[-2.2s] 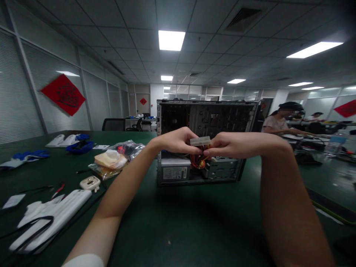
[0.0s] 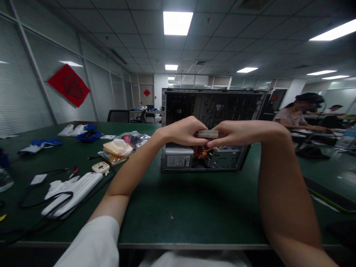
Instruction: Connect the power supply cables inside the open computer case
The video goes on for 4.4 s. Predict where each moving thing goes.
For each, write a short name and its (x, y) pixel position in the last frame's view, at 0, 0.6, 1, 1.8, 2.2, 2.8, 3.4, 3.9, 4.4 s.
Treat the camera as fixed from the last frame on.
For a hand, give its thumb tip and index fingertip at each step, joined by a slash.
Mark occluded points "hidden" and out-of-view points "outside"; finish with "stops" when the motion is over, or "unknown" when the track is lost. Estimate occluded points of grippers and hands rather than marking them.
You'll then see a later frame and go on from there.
white 24-pin power connector with multicolored wires: (208, 134) (209, 133) (208, 130) (208, 124) (200, 116) (201, 114) (186, 107) (176, 127) (175, 125)
left hand: (211, 144)/(199, 143) (206, 146)/(202, 145) (202, 138)/(198, 138) (197, 132)/(205, 127) (191, 119)/(200, 117) (192, 116)/(194, 115) (185, 113)/(177, 115) (167, 103)/(158, 112) (165, 104)/(158, 113)
right hand: (205, 149)/(220, 149) (206, 148)/(224, 148) (205, 144)/(213, 146) (203, 129)/(198, 132) (204, 116)/(194, 113) (200, 116)/(193, 115) (184, 124)/(186, 125) (177, 131)/(181, 133) (175, 128)/(178, 128)

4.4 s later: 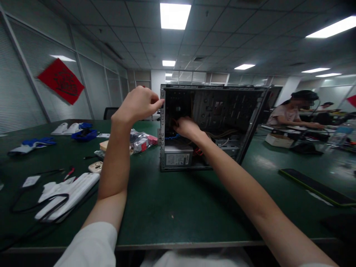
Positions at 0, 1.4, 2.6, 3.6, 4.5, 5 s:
white 24-pin power connector with multicolored wires: (174, 123) (172, 124) hidden (191, 134) (197, 132) (204, 129)
left hand: (164, 102)/(156, 111) (164, 102)/(153, 112) (185, 120)/(182, 125) (186, 137)/(186, 135) (199, 136)/(190, 130) (209, 132)/(196, 129)
right hand: (174, 126)/(177, 126) (172, 124)/(174, 124) (177, 114)/(175, 114) (197, 133)/(190, 134) (194, 129)/(190, 132) unknown

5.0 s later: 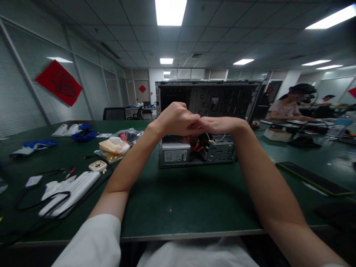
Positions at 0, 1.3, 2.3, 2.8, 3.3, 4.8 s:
white 24-pin power connector with multicolored wires: (199, 125) (202, 112) (207, 104) (208, 106) (209, 106) (203, 105)
left hand: (204, 128)/(191, 126) (193, 120)/(215, 107) (197, 120)/(196, 124) (198, 123)/(198, 126) (199, 122)/(198, 124) (193, 117)/(194, 120)

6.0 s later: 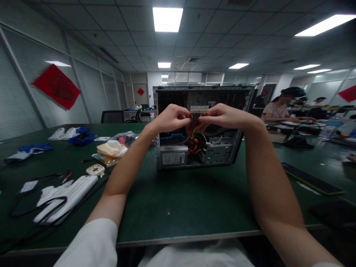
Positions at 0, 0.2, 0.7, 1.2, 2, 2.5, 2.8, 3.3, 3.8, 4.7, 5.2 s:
white 24-pin power connector with multicolored wires: (199, 109) (199, 110) (199, 109) (199, 109) (197, 109) (195, 111) (195, 112) (194, 115) stops
left hand: (191, 122)/(190, 125) (192, 124)/(191, 126) (195, 125)/(197, 127) (195, 124)/(195, 126) (191, 123)/(190, 126) (189, 125)/(191, 127) (188, 124)/(188, 127) (191, 131)/(192, 130) (191, 130)/(191, 130) (190, 129)/(190, 129) (195, 131)/(195, 130)

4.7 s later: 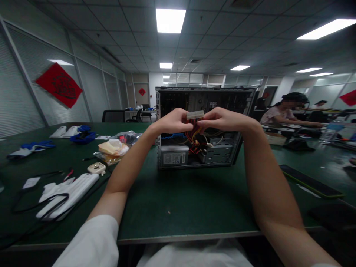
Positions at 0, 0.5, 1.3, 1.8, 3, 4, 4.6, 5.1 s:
white 24-pin power connector with multicolored wires: (195, 115) (195, 115) (195, 116) (195, 115) (194, 113) (192, 108) (169, 125) (170, 125)
left hand: (192, 129)/(192, 130) (196, 131)/(196, 130) (196, 130)/(191, 130) (195, 129)/(190, 130) (195, 128)/(192, 129) (193, 117)/(189, 116) (159, 126)/(158, 127) (163, 127)/(158, 129)
right hand: (196, 126)/(195, 133) (196, 126)/(194, 133) (196, 125)/(195, 133) (196, 125)/(195, 132) (194, 125)/(195, 131) (188, 126)/(187, 128) (170, 128)/(173, 128) (170, 126)/(172, 127)

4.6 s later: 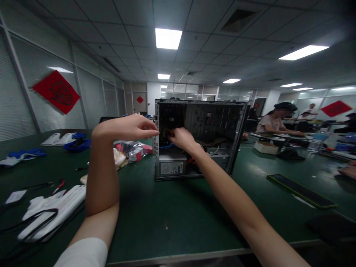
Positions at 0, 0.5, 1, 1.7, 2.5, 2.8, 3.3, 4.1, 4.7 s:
white 24-pin power connector with multicolored wires: (168, 134) (168, 133) (169, 134) (168, 133) (166, 133) (167, 132) (166, 132) (173, 122) (179, 130)
left hand: (159, 136)/(157, 137) (162, 137)/(158, 139) (161, 136)/(157, 139) (161, 137)/(159, 139) (161, 136)/(161, 136) (161, 136)/(161, 136) (155, 136)/(158, 135) (168, 124)/(169, 127) (176, 140)/(174, 139)
right hand: (169, 137)/(172, 137) (168, 135)/(171, 136) (170, 135)/(173, 135) (169, 136)/(170, 136) (164, 133)/(168, 134) (163, 130)/(167, 133) (165, 130)/(169, 133) (175, 120)/(177, 128) (182, 126)/(186, 134)

